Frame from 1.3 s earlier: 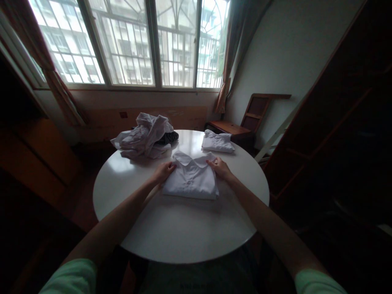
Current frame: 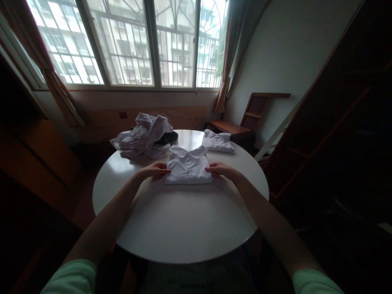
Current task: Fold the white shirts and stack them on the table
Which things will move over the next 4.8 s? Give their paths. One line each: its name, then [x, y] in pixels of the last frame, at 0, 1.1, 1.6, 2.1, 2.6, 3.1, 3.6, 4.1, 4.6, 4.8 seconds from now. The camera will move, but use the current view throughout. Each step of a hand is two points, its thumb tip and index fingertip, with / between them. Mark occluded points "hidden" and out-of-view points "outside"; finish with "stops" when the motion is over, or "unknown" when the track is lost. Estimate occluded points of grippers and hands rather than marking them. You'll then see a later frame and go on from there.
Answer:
white collared shirt: [188, 167] [189, 164] [190, 160] stops
left hand: [173, 172]/[165, 174] [170, 181]/[170, 176] [173, 174]/[172, 171] [175, 173]/[174, 170] [175, 172]/[172, 171] [175, 172]/[174, 171] [176, 169]/[173, 168] stops
right hand: [203, 169]/[208, 173] [206, 177]/[203, 172] [205, 172]/[205, 171] stops

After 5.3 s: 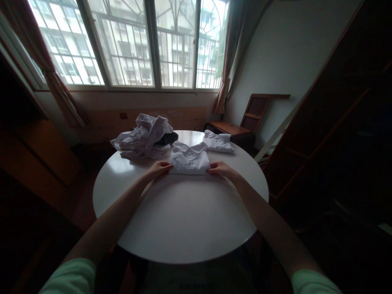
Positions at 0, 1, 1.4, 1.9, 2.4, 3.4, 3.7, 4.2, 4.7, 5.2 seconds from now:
white collared shirt: [189, 160] [190, 160] [190, 160] [189, 160] [192, 167] [193, 173] [192, 182] stops

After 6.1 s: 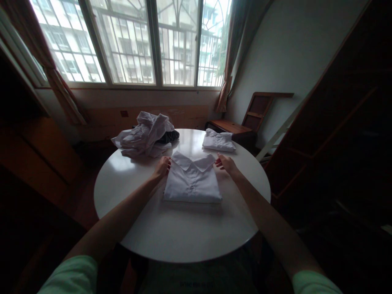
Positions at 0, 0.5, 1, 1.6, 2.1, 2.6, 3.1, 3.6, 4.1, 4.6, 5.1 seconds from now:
white collared shirt: [192, 180] [192, 180] [190, 182] [195, 190] [195, 190] [194, 191] [194, 195] [195, 199] stops
right hand: [216, 155]/[215, 163] [206, 158]/[209, 161] [206, 160]/[209, 161] [207, 160]/[207, 160] [206, 159]/[206, 161] [205, 161]/[211, 162] [206, 163]/[207, 161] [205, 169]/[203, 169] [195, 171]/[191, 169] [189, 173]/[192, 170] [189, 176]/[190, 170]

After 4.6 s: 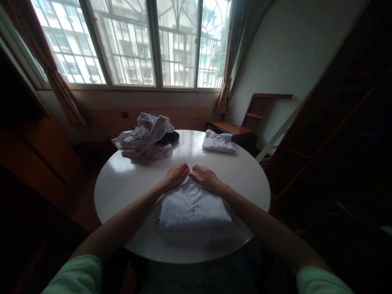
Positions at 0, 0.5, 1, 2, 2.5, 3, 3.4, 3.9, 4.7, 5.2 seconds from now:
left hand: [188, 170]/[188, 171] [189, 170]/[189, 172] [192, 174]/[189, 172] [190, 170]/[183, 175] [189, 169]/[183, 176] [188, 171]/[187, 173] [189, 178]/[187, 180] [188, 196]/[190, 180] [181, 174]/[177, 175] [187, 188]/[180, 178]
right hand: [189, 174]/[192, 171] [189, 177]/[190, 171] [187, 182]/[189, 173] [191, 171]/[195, 173] [192, 173]/[192, 174] [193, 182]/[193, 179] stops

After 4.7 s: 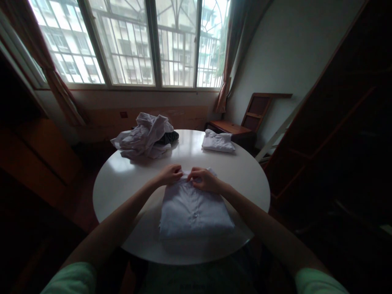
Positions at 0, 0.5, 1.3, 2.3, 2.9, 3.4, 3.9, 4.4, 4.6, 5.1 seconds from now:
white collared shirt: [195, 206] [195, 205] [196, 206] [189, 198] [195, 177] [192, 178] [192, 178] [192, 177] [191, 177] [190, 167]
left hand: [181, 174]/[176, 176] [186, 188]/[179, 178] [188, 174]/[186, 185] [182, 164]/[176, 170] [188, 169]/[187, 160] stops
right hand: [193, 183]/[188, 183] [192, 181]/[191, 182] [196, 171]/[197, 174] [198, 164]/[200, 170] [207, 159]/[212, 152] [193, 172]/[192, 162] [189, 173]/[192, 163] [190, 172]/[193, 162] [190, 172]/[193, 162] [205, 156]/[207, 151]

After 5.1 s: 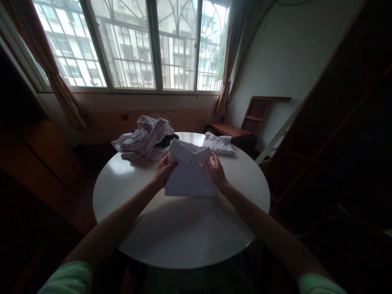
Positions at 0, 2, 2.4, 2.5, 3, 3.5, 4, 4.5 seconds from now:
white collared shirt: [190, 170] hidden hidden [218, 138] [222, 138] stops
left hand: [178, 163]/[177, 157] [182, 174]/[185, 168] [183, 173]/[187, 169] [184, 174]/[187, 170] [184, 175]/[188, 172] [160, 156]/[163, 148] [156, 154]/[156, 146] [152, 154]/[152, 152]

